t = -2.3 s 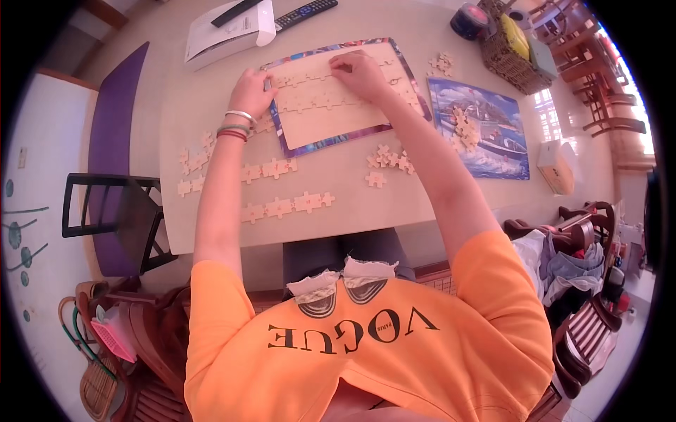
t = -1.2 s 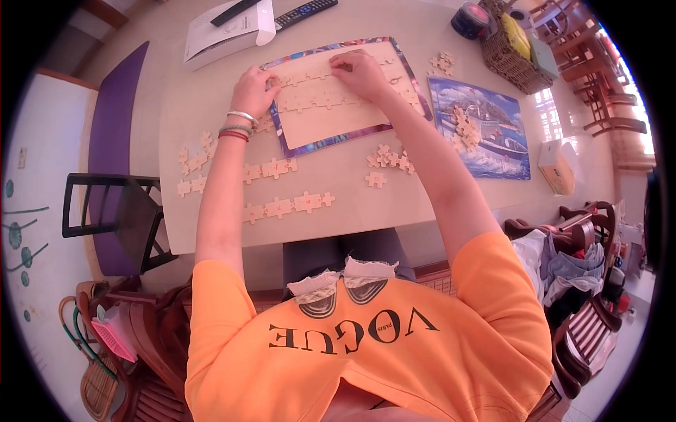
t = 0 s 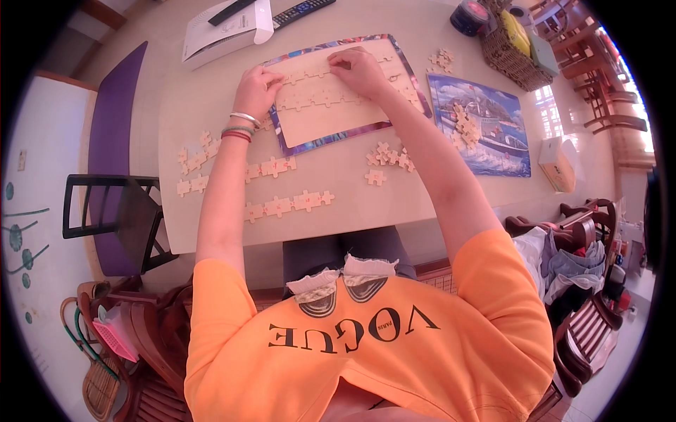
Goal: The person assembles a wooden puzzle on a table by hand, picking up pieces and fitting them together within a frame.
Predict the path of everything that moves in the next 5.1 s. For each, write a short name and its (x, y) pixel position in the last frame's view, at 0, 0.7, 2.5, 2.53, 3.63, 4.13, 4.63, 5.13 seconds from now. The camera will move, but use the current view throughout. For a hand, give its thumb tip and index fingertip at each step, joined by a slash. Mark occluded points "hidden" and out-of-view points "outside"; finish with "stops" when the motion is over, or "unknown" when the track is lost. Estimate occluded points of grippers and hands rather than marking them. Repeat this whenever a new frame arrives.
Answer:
small wooden puzzle piece: (279, 80) (278, 78) (277, 77) (277, 76) (266, 68) (280, 67) (289, 74) (286, 78)
left hand: (279, 85)/(281, 78) (278, 85)/(278, 71) (275, 80)/(275, 76) (274, 78)/(274, 74) (265, 73)/(271, 62) (278, 69)/(280, 66) (289, 80)/(285, 74) (286, 84)/(282, 77)
right hand: (333, 68)/(330, 62) (333, 67)/(330, 61) (332, 68)/(330, 61) (333, 68)/(330, 61) (332, 66)/(330, 60) (308, 73)/(304, 68) stops

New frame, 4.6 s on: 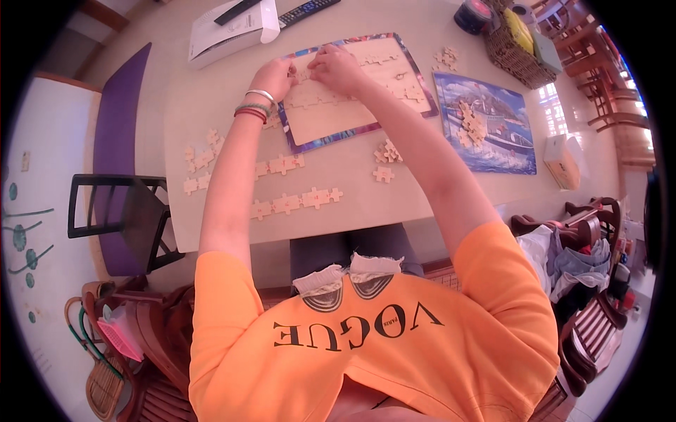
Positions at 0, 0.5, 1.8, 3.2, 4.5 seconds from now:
small wooden puzzle piece: (295, 74) (292, 77) (274, 74) hidden (289, 79)
left hand: (295, 80)/(291, 74) (292, 83)/(287, 77) (274, 78)/(283, 70) (326, 211)/(334, 206) (292, 82)/(284, 73)
right hand: (311, 74)/(308, 69) (310, 75)/(308, 69) (313, 76)/(311, 71) (361, 64)/(357, 59) (317, 79)/(314, 74)

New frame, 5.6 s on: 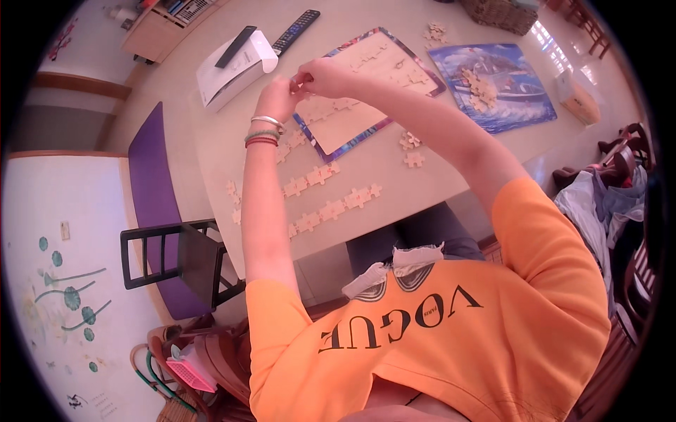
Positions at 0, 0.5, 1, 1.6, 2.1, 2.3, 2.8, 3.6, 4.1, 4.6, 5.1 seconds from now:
small wooden puzzle piece: (297, 85) (300, 96) (307, 94) (295, 95) (304, 99) (304, 101) (303, 100) (297, 98) (303, 100) (305, 98) (308, 96)
left hand: (301, 93)/(293, 91) (305, 98)/(293, 94) (307, 91)/(296, 92) (294, 97)/(293, 92) (303, 105)/(297, 99) (302, 105)/(295, 100) (302, 105)/(294, 101) (295, 107)/(292, 100) (309, 103)/(297, 109) (309, 105)/(299, 98) (310, 101)/(300, 96)
right hand: (302, 90)/(300, 84) (322, 81)/(324, 78) (324, 91)/(321, 84) (328, 80)/(322, 80) (365, 40)/(361, 39) (370, 46)/(366, 45) (370, 46)/(366, 46) (369, 49)/(365, 48) stops

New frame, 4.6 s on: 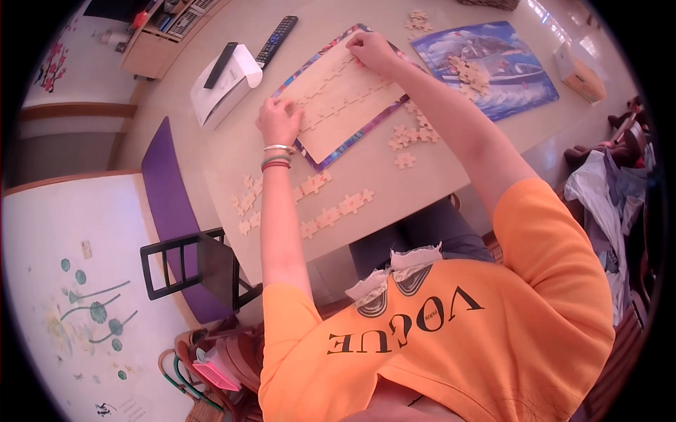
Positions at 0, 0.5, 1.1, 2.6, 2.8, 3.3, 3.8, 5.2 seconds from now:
small wooden puzzle piece: (297, 105) (299, 103) (301, 102) (289, 108) (290, 109) (284, 105) (277, 105) (275, 102)
left hand: (301, 112)/(291, 106) (302, 108)/(291, 104) (303, 108)/(296, 107) (292, 116)/(284, 104) (295, 117)/(286, 108) (284, 108)/(279, 107) (282, 109)/(277, 94) (280, 104)/(273, 97)

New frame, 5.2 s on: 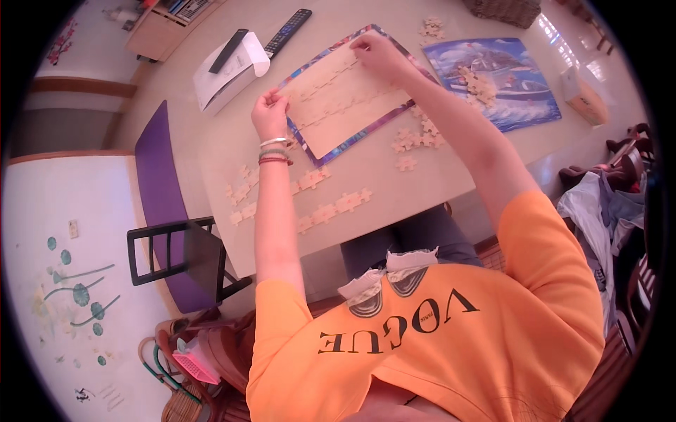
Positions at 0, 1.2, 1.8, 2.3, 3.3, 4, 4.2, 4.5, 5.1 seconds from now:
small wooden puzzle piece: (278, 95) hidden (270, 107) stops
left hand: (283, 97)/(277, 90) (354, 219)/(357, 212) (368, 226)/(369, 223) (447, 304)/(455, 299) (451, 309)/(460, 304) (446, 302)/(457, 296) (446, 302)/(457, 297) (446, 300)/(455, 296) (372, 215)/(368, 196)
right hand: (352, 52)/(349, 49) (342, 83)/(337, 78) (291, 103)/(292, 99) (359, 275)/(371, 281) (375, 275)/(377, 285) (370, 268)/(369, 279) (371, 269)/(372, 280) (371, 266)/(370, 276) (412, 165)/(413, 153)

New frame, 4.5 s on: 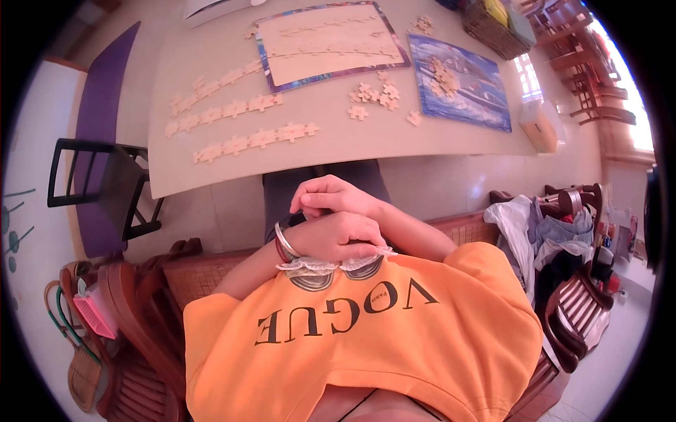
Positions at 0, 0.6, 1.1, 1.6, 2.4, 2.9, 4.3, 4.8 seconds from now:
left hand: (375, 252)/(384, 251) (310, 157)/(312, 136) (312, 157)/(314, 141) (311, 158)/(315, 142) (309, 155)/(311, 136) (285, 146)/(285, 128) (269, 128)/(253, 109) (250, 139)/(233, 119)
right hand: (301, 198)/(296, 212) (362, 123)/(366, 114) (358, 113)/(363, 95) (351, 120)/(367, 94) (355, 119)/(365, 94) stops

